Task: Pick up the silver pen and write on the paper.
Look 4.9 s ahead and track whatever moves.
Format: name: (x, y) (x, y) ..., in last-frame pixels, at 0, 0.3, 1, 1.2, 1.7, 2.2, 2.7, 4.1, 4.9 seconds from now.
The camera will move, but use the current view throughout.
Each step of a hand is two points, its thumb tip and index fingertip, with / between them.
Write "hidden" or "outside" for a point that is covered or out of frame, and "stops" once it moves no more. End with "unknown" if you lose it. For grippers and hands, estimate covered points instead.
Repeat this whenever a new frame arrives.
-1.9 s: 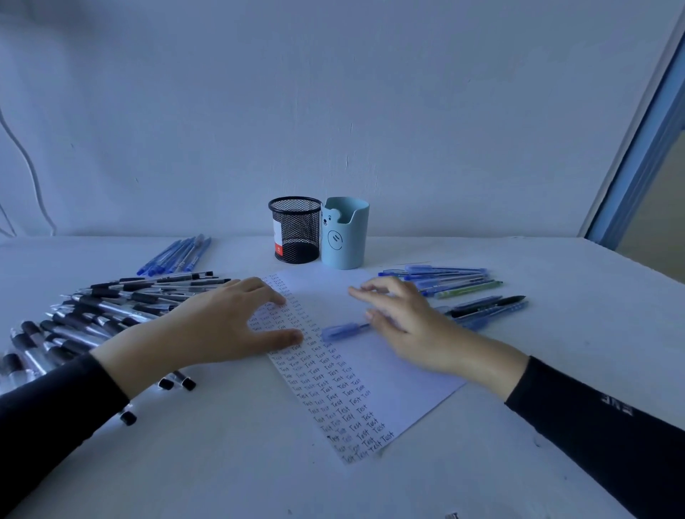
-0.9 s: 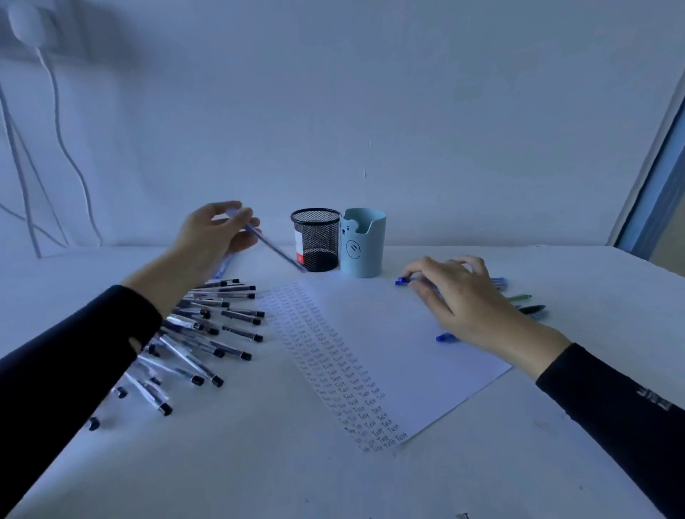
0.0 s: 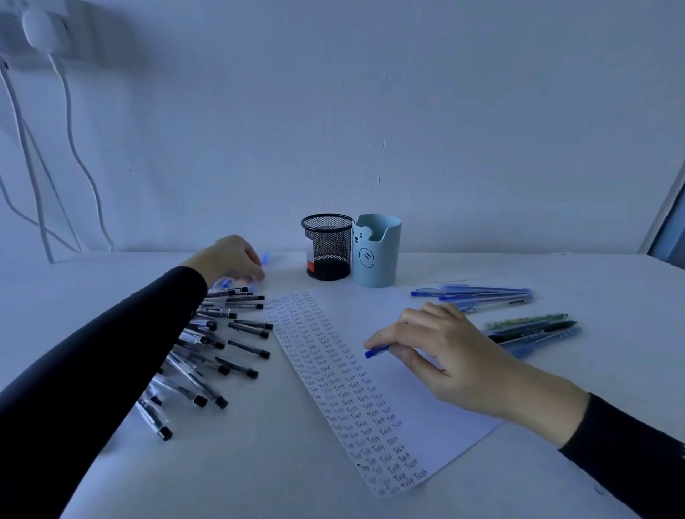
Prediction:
blue ballpoint pen: (252, 270) (240, 266) (236, 273) stops
blue ballpoint pen: (401, 341) (417, 335) (446, 316) (430, 344) (441, 351) (441, 354) (440, 352) (424, 307) (410, 363)
left hand: (260, 276)/(255, 272) (241, 272)/(238, 278) (329, 357)/(338, 328) (334, 361)/(340, 328) (331, 362)/(341, 329) (333, 361)/(341, 329) (331, 363)/(341, 330) (332, 362)/(341, 329) (347, 346)/(351, 321)
right hand: (389, 342)/(364, 342) (382, 357)/(374, 326) (431, 282)/(389, 302) (393, 346)/(373, 347) (383, 392)/(428, 392) (380, 392)/(425, 397) (383, 394)/(424, 399) (414, 308)/(389, 295) (495, 332)/(466, 332)

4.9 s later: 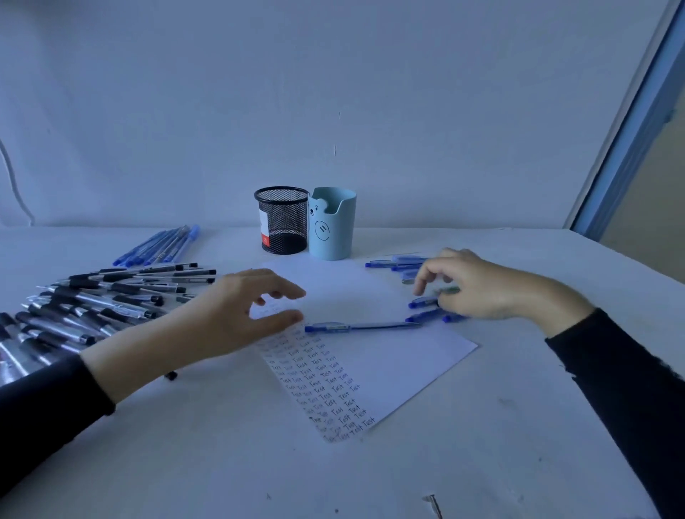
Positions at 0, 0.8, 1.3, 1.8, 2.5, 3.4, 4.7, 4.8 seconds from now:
blue ballpoint pen: (362, 326) (273, 239) (194, 243) (185, 243) (190, 246) stops
blue ballpoint pen: (439, 300) (409, 292) (387, 285) (394, 294) (398, 309) (395, 322) (397, 316) (398, 316)
left hand: (301, 313)/(306, 290) (240, 255)/(249, 243) (187, 242)/(170, 245) (180, 254)/(168, 259) (295, 354)/(301, 307) stops
right hand: (439, 296)/(414, 297) (409, 295)/(401, 294) (373, 282)/(366, 288) (358, 311)/(373, 296) (334, 307)/(342, 329) (334, 361)/(377, 373) (345, 364)/(384, 370) (345, 363)/(383, 370)

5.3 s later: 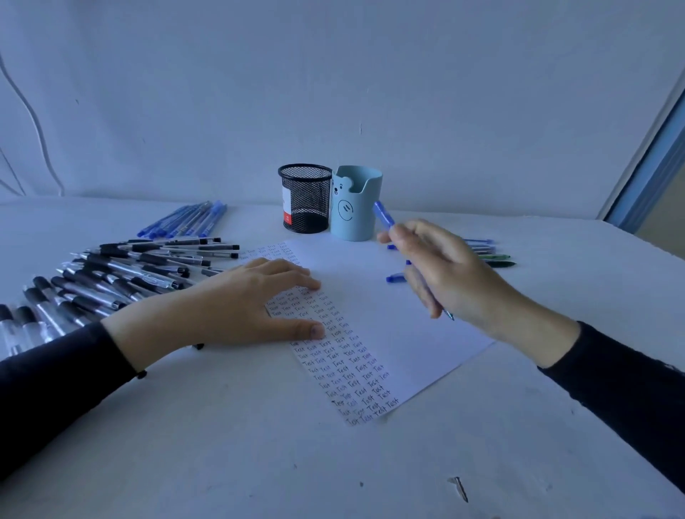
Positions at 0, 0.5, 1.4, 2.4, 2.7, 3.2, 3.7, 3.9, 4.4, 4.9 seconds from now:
blue ballpoint pen: (413, 258) (384, 284) (375, 298) (225, 214) (219, 219) (218, 217) hidden hidden hidden hidden
blue ballpoint pen: (412, 276) (412, 276) (412, 276) (394, 287) (396, 294) (405, 286) (476, 270) (440, 260) (448, 247) (453, 257)
black marker pen: (482, 263) (482, 263) (482, 263) (482, 263) (482, 263) (482, 263) (515, 298) (463, 273) (458, 273) (450, 274)
left hand: (319, 330)/(326, 285) (304, 302)/(304, 278) (303, 299)/(307, 278) (212, 217)/(205, 229) (209, 222)/(204, 225) (220, 220)/(207, 227) (291, 255)/(281, 256) (289, 258)/(276, 261) (303, 276)/(299, 273) (305, 289)/(297, 274)
right hand: (394, 226)/(384, 248) (376, 289)/(359, 282) (393, 270)/(380, 262) (359, 306)/(384, 290) (359, 321)/(383, 296) (376, 285)/(364, 289) (459, 292)/(460, 293) (419, 265)/(431, 272) (420, 236)/(394, 242) (403, 256)/(389, 260)

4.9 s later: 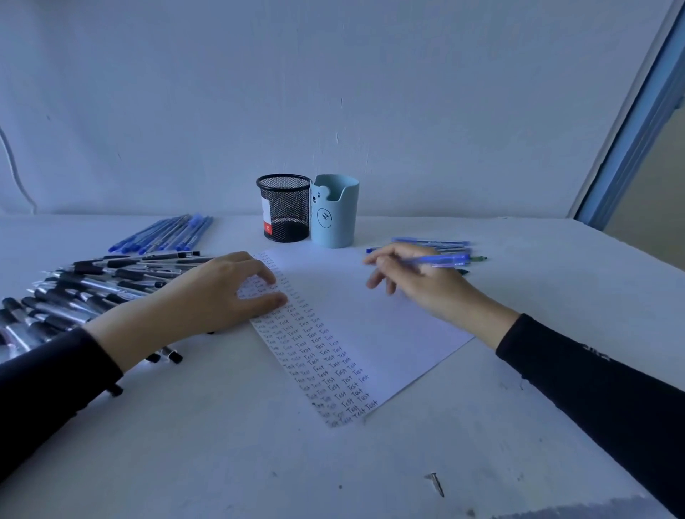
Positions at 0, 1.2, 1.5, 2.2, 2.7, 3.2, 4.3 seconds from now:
blue ballpoint pen: (426, 260) (400, 303) (401, 303) (398, 301) (399, 300) (393, 267) (374, 304)
left hand: (284, 297)/(277, 283) (284, 298)/(277, 282) (284, 298)/(276, 282) (285, 299)/(276, 283) (285, 299)/(276, 283) (280, 300)/(291, 274) (289, 288)/(293, 275)
right hand: (380, 261)/(366, 265) (343, 348)/(385, 359) (345, 350)/(383, 359) (349, 353)/(389, 358) (350, 352)/(392, 358) (360, 242)/(365, 299) (412, 248)/(389, 240)

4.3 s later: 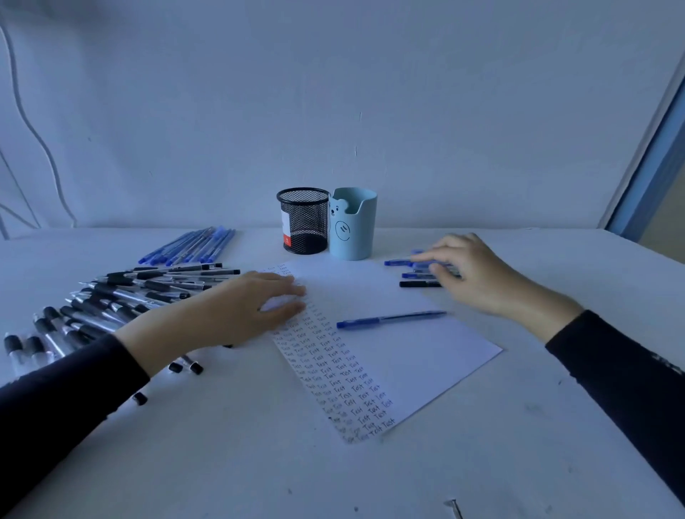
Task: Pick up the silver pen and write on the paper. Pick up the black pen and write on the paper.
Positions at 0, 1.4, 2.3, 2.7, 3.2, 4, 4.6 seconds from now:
blue ballpoint pen: (392, 318) (168, 246) (153, 259) stops
black marker pen: (437, 284) (414, 286) (428, 321) (425, 326) (425, 326) (425, 324) (423, 310)
left hand: (306, 301)/(310, 287) (214, 246)/(217, 253) (314, 342)/(325, 324) (315, 342)/(327, 324) (316, 342)/(327, 324) (317, 342)/(329, 323) (326, 341)/(331, 326)
right hand: (431, 262)/(407, 253) (388, 287)/(368, 280) (371, 349)/(414, 367) (369, 362)/(408, 374) (369, 361)/(406, 374) (371, 357)/(412, 371) (372, 321)/(391, 358)

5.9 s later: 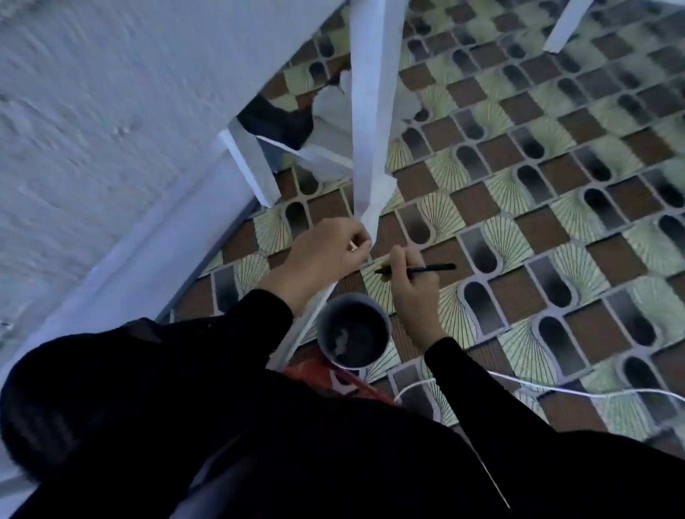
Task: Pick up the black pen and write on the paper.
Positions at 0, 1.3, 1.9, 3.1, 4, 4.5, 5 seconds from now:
left hand: (371, 239)/(368, 244) (357, 274)/(359, 278) unknown
right hand: (396, 247)/(396, 281) (370, 301)/(371, 300) outside outside unknown

